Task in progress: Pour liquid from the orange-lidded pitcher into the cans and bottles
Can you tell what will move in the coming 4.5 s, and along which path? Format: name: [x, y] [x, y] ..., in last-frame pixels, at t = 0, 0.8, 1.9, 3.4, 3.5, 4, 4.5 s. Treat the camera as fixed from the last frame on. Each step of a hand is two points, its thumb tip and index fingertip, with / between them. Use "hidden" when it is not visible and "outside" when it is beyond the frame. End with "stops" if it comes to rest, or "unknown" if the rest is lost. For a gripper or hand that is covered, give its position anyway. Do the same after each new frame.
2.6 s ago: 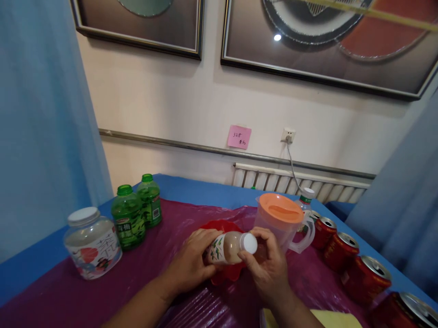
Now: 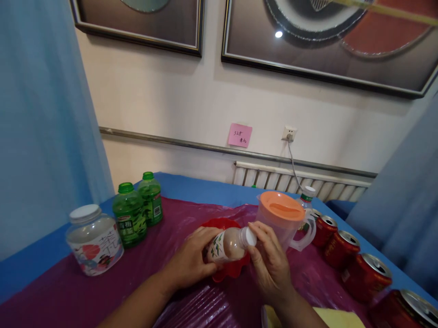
left hand: [219, 265]/[227, 238] [221, 268]/[228, 240] [212, 258]/[223, 231] [217, 264]/[227, 237] [216, 264]/[227, 237] [220, 264]/[226, 236] [214, 262]/[226, 234]
right hand: [253, 246]/[250, 225] [248, 255]/[255, 224] [248, 251]/[254, 229] [248, 253]/[251, 231] [252, 253]/[251, 229] [251, 252]/[251, 228] [251, 249]/[253, 229]

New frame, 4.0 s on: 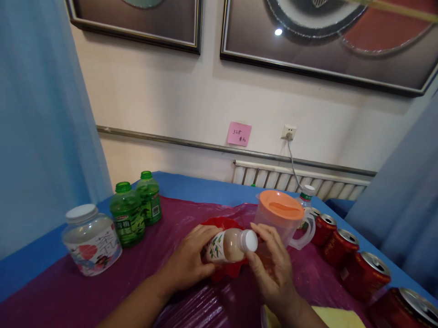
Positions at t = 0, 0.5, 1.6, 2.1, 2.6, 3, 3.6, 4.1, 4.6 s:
small bottle with white leaf-print label: [227, 246] [228, 246] [228, 249] [230, 263] [235, 269] [235, 268] [233, 264] [231, 268] [348, 265]
white cap of the leaf-print bottle: [250, 241] [252, 241] [257, 235] [260, 243] [262, 248] [263, 249] [260, 241] [256, 236] [372, 231]
left hand: [219, 263]/[225, 236] [213, 262]/[225, 233] [220, 274]/[227, 236] [219, 300]/[231, 249] [224, 312]/[235, 252] [226, 312]/[235, 252] [225, 304]/[234, 247] [216, 302]/[228, 243] [223, 265]/[229, 241]
right hand: [250, 251]/[250, 228] [250, 248]/[252, 229] [263, 243]/[262, 224] [264, 253]/[259, 232] [275, 256]/[263, 226] [279, 258]/[268, 223] [265, 252]/[268, 234] [249, 255]/[245, 232] [357, 234]/[352, 228]

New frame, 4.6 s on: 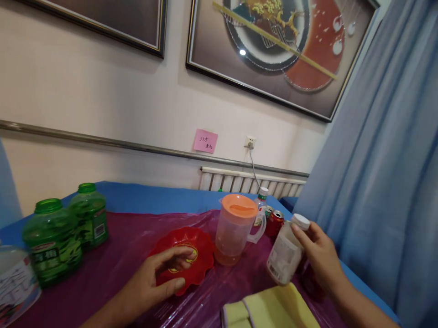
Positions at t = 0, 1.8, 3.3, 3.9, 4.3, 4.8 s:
small bottle with white leaf-print label: [287, 251] [267, 226] stops
white cap of the leaf-print bottle: [300, 222] [272, 210] stops
clear bottle with pink-and-white label: [12, 286] [12, 286] [78, 273] [172, 243] [168, 245] [173, 248]
white cap of the pink-label bottle: outside outside [102, 246] [203, 250] [199, 256] [202, 256]
left hand: [185, 279]/[193, 253] [152, 233]/[153, 228] [110, 278]/[96, 252] [166, 255]/[182, 236] [162, 259]/[179, 239] [165, 262]/[180, 241]

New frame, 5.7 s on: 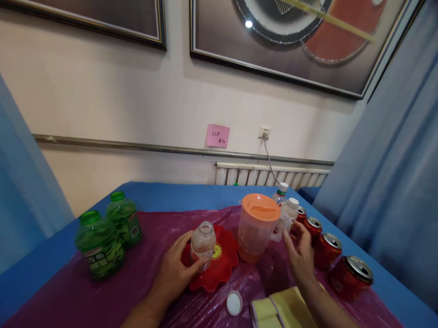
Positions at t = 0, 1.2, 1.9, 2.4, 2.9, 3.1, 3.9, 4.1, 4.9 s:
clear pitcher with orange lid: [257, 227] [254, 217] [244, 212] stops
left hand: [203, 257]/[195, 234] [203, 262]/[198, 238] [204, 265]/[200, 240] [206, 267]/[199, 243] [208, 269]/[200, 242] [207, 269]/[200, 242] [206, 270]/[198, 243] stops
right hand: [284, 235]/[288, 226] [249, 184]/[268, 191] [234, 186]/[258, 189] [230, 186]/[253, 188] stops

